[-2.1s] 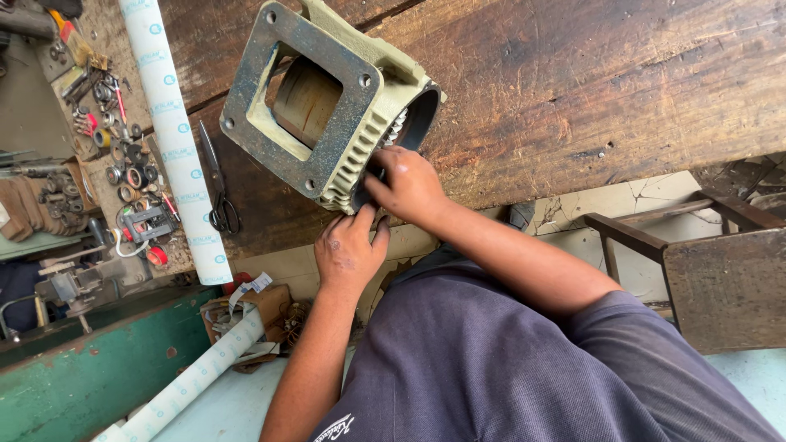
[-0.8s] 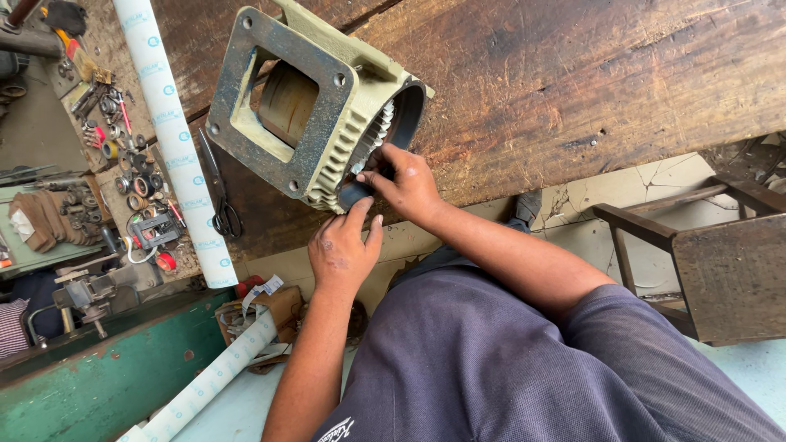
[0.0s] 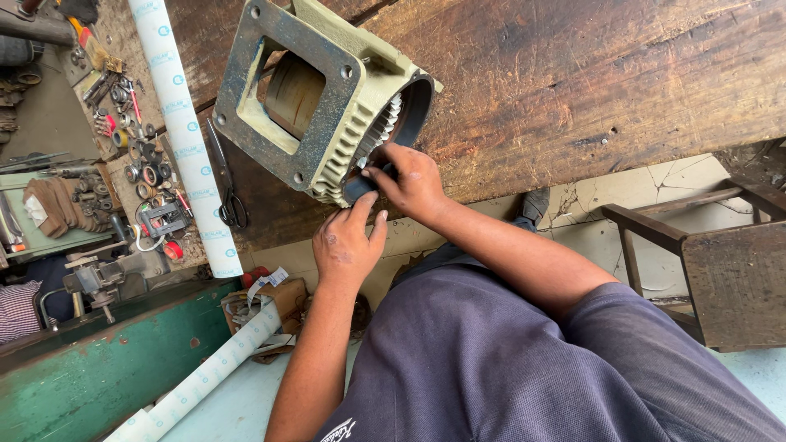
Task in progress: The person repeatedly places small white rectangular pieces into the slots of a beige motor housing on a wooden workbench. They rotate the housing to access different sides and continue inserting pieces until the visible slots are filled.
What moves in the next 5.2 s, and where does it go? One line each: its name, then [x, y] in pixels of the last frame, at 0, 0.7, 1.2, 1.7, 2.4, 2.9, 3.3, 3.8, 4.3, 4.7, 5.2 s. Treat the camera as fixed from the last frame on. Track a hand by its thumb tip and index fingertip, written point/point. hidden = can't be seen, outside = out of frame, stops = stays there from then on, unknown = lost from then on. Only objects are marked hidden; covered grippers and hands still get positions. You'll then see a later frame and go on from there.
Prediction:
small white insulation strip: [362, 162] [360, 163] [360, 162] [360, 162] hidden hidden hidden [354, 130] [341, 135] [347, 141] [353, 148]
left hand: [381, 214]/[372, 192] [381, 213]/[372, 193] [381, 214]/[372, 192] [381, 212]/[371, 192] [384, 212]/[374, 192] [271, 151]/[280, 145] [339, 100]/[349, 84] [348, 135]/[360, 114] [337, 141]/[346, 125] [300, 120]/[310, 103] [369, 258]/[373, 242]
right hand: [368, 172]/[378, 160] [367, 173]/[372, 163] [367, 176]/[372, 154] [368, 175]/[370, 155] [376, 177]/[369, 157] [276, 222]/[253, 206] [258, 84]/[267, 79] [274, 117]/[283, 110] [273, 118]/[274, 106] [224, 89]/[214, 78] [398, 204]/[402, 198]

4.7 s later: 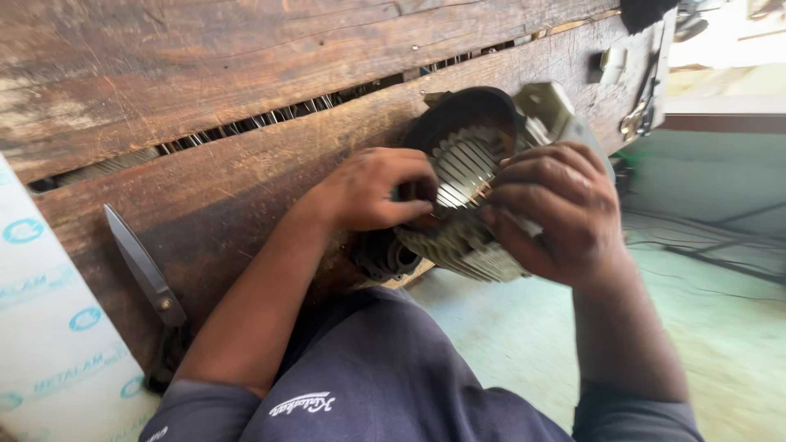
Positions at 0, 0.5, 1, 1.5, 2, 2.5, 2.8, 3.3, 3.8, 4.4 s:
small white insulation strip: [427, 212] [418, 216] [410, 219] [405, 221] [408, 223] [407, 222] [415, 218] [428, 212] [442, 205] [441, 209]
left hand: [426, 205]/[430, 185] [472, 310]/[479, 295] [396, 291]/[404, 235] [388, 292]/[397, 236] [396, 293]/[401, 239] [445, 300]/[454, 270] [333, 296]/[320, 292] [391, 183]/[400, 162] [435, 208]/[452, 186] [433, 214]/[451, 197]
right hand: [493, 204]/[498, 194] [505, 258]/[514, 253] [419, 220]/[424, 204] [417, 225]/[421, 210] [417, 226]/[422, 215] [408, 228]/[415, 210] [450, 233]/[458, 226] [440, 245]/[429, 230] [491, 185]/[496, 199] [492, 194]/[490, 206]

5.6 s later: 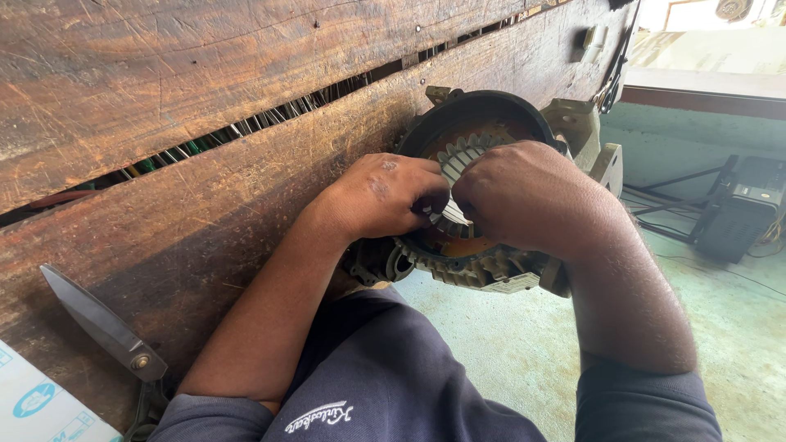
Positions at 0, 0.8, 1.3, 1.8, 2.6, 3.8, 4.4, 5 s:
small white insulation strip: hidden hidden hidden hidden hidden hidden [445, 275] [461, 238]
left hand: [427, 221]/[441, 198] [434, 221]/[447, 203] [433, 219]/[446, 199] [448, 208]/[464, 176] [556, 174]/[557, 167] [479, 220]/[479, 215] [430, 267]/[430, 265] [441, 232]/[440, 229]
right hand: [487, 208]/[481, 209] [466, 236]/[444, 204] [485, 222]/[449, 200] [449, 219]/[455, 205] [557, 47]/[575, 42] [505, 237]/[516, 220] [463, 290]/[469, 284] [482, 248]/[489, 245]

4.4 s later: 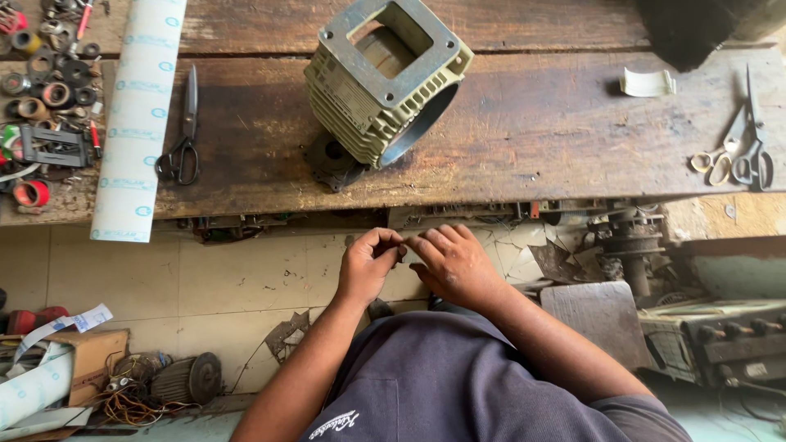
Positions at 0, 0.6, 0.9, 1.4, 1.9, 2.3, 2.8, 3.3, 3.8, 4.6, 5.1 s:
small white insulation strip: [404, 246] [439, 221] [454, 209] [447, 197] [458, 193] [458, 202] [467, 204] [481, 198] [469, 204] [453, 214] [431, 224]
left hand: [402, 249]/[402, 244] [431, 227]/[430, 222] [445, 218]/[444, 214] [433, 203]/[435, 199] [444, 194]/[443, 188] [440, 203]/[443, 194] [443, 203]/[448, 198] [464, 214]/[459, 192] [452, 212]/[453, 204] [430, 208]/[439, 208] [409, 222]/[413, 220]
right hand: [417, 268]/[411, 240] [454, 230]/[448, 210] [472, 220]/[466, 197] [464, 207]/[457, 182] [467, 208]/[461, 180] [467, 216]/[464, 190] [471, 213]/[472, 190] [474, 214]/[475, 188] [478, 212]/[479, 188] [461, 225]/[461, 200] [435, 239]/[432, 210]

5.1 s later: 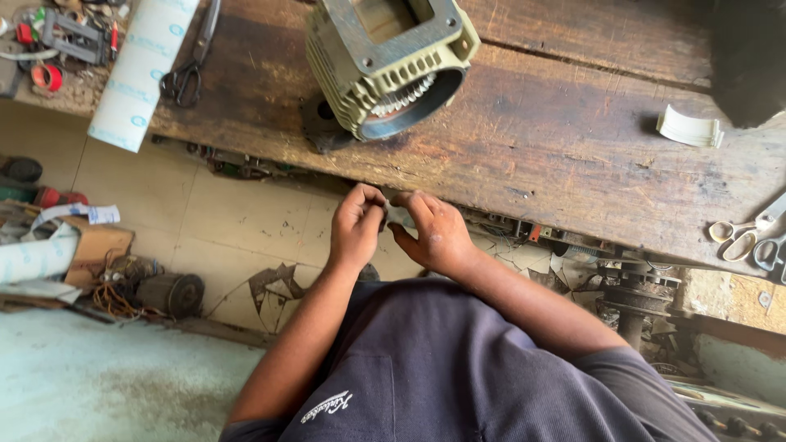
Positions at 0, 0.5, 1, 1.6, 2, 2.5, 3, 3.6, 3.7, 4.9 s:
small white insulation strip: [397, 214] [376, 219] [387, 195] [438, 158] [440, 149] [436, 145] [424, 143] [434, 158] [437, 151] [431, 155]
left hand: [379, 205]/[383, 204] [363, 204]/[364, 201] [372, 187]/[379, 182] [418, 164]/[419, 153] [420, 154]/[419, 145] [418, 154]/[417, 139] [395, 157]/[392, 151] [422, 152]/[420, 140] [422, 145]/[420, 138] [420, 155]/[419, 149]
right hand: [394, 229]/[397, 199] [361, 230]/[372, 196] [377, 203]/[387, 179] [432, 167]/[440, 145] [435, 153]/[439, 135] [432, 150]/[431, 129] [434, 153]/[446, 113] [434, 169]/[431, 156] [434, 159]/[429, 145] [437, 168]/[434, 137]

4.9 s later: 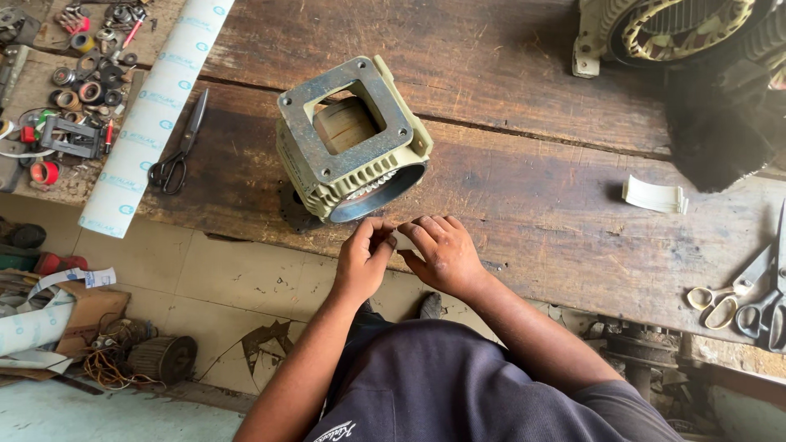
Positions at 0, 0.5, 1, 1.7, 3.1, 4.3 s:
small white insulation strip: [403, 241] [401, 237] [404, 240] [409, 252] [409, 250] [325, 153]
left hand: [394, 239]/[392, 233] [393, 242]/[391, 233] [393, 238]/[394, 233] [394, 242]/[395, 237] [338, 260]/[339, 251] [285, 211]/[268, 177]
right hand: [408, 254]/[402, 227] [408, 251]/[403, 225] [410, 255]/[403, 226] [404, 264]/[406, 234] [400, 256]/[404, 243] [332, 159]/[325, 144]

